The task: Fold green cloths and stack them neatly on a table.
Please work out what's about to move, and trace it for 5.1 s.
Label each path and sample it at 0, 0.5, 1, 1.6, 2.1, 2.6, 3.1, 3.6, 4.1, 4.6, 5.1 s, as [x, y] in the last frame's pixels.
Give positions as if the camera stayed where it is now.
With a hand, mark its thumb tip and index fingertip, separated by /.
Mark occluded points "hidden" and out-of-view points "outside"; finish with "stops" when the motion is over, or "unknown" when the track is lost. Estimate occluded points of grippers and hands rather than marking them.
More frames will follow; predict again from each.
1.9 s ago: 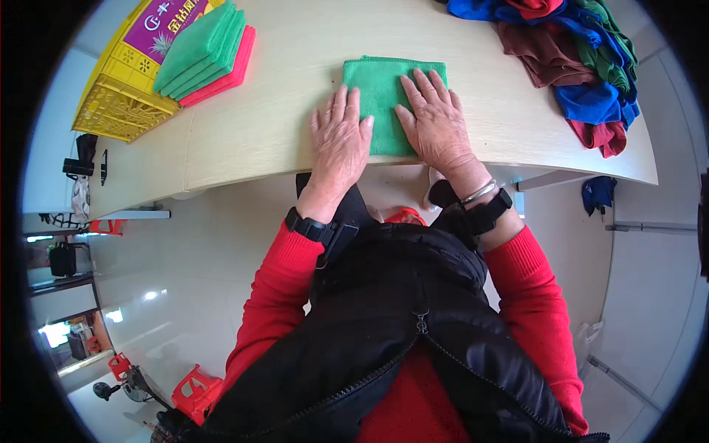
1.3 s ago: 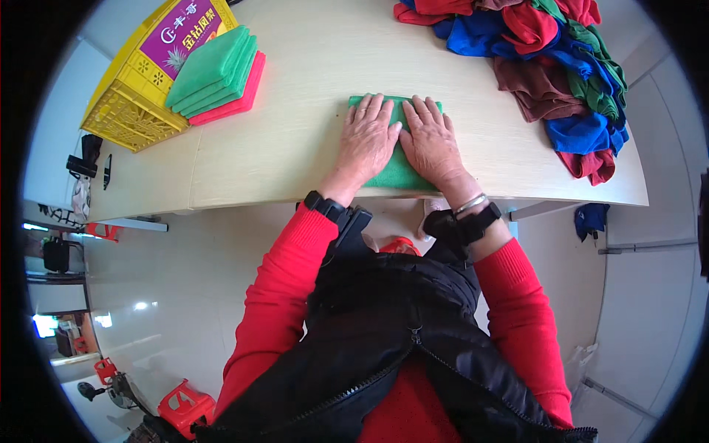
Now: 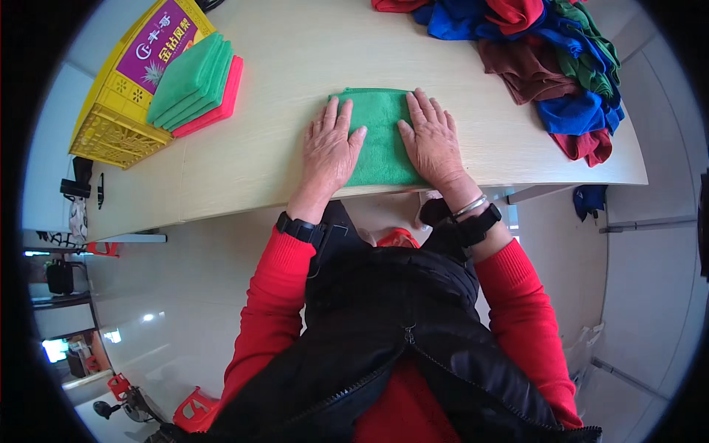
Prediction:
left hand: [363, 130]/[343, 101] [368, 163]/[356, 134] [336, 159]/[342, 136] [365, 131]/[338, 108] [373, 141]/[340, 111] [360, 144]/[326, 113] [353, 152]/[318, 121] [345, 158]/[317, 125] [341, 159]/[314, 127] [340, 184]/[314, 153] [336, 183]/[314, 151]
right hand: [401, 124]/[413, 94] [406, 122]/[400, 89] [419, 127]/[416, 100] [361, 120]/[354, 98] [375, 122]/[369, 95] [373, 118]/[372, 89] [403, 111]/[409, 88] [339, 135]/[333, 107] [382, 120]/[382, 93] [334, 140]/[329, 109] [395, 116]/[398, 89]

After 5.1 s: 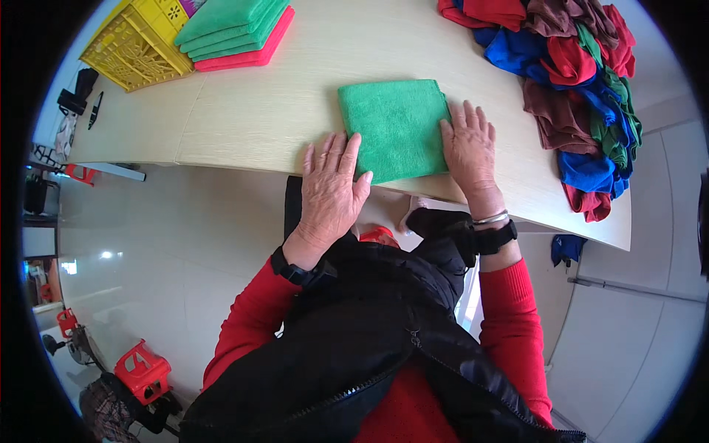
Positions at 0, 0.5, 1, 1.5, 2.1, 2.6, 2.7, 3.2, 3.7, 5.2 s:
folded green cloth: [397, 130] [397, 130] [407, 130] [404, 130] [433, 137] stops
left hand: [366, 172]/[354, 133] [391, 146]/[379, 103] [386, 123]/[366, 87] [382, 119]/[365, 88] [424, 133]/[412, 101] [444, 139]/[432, 101] [443, 138]/[431, 100] [437, 137]/[423, 97] [434, 135]/[421, 98] [422, 136]/[415, 99]
right hand: [439, 124]/[449, 99] [398, 114]/[404, 86] [382, 126]/[386, 94] [412, 159]/[418, 128] [440, 126]/[456, 101] [430, 131]/[456, 107] [431, 131]/[460, 107] [439, 131]/[469, 108] [431, 136]/[455, 111] [417, 136]/[435, 104]

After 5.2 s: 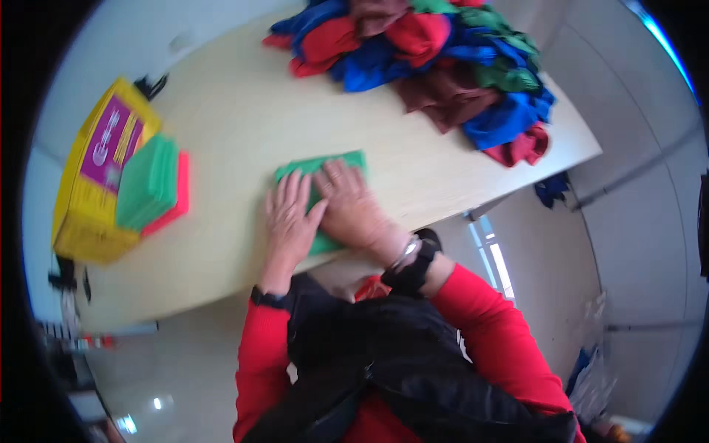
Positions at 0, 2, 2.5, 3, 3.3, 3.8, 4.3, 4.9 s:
folded green cloth: [325, 202] [325, 202] [325, 202] [323, 199] [303, 203] [302, 205] [299, 210] [299, 210]
left hand: [323, 205]/[304, 177] [309, 213]/[290, 184] [296, 222]/[275, 196] [320, 240]/[308, 210] [269, 228]/[260, 204] [303, 217]/[276, 190] [303, 226]/[272, 196] [288, 229]/[265, 206]
right hand: [319, 208]/[318, 172] [328, 204]/[328, 170] [368, 198]/[365, 168] [324, 187]/[320, 158] [344, 199]/[347, 172] [296, 204]/[290, 174] [298, 204]/[296, 170] [279, 222]/[276, 190]

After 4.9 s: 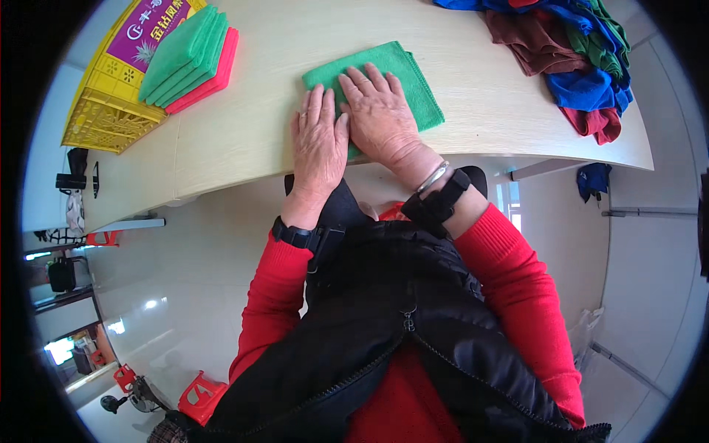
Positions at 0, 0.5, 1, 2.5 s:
folded green cloth: [373, 99] [373, 99] [373, 99] [326, 141]
left hand: [348, 118]/[327, 89] [348, 128]/[327, 95] [353, 99]/[326, 69] [294, 181]/[302, 169]
right hand: [340, 109]/[344, 75] [376, 102]/[381, 68] [362, 87]/[367, 55] [350, 130]/[339, 95]

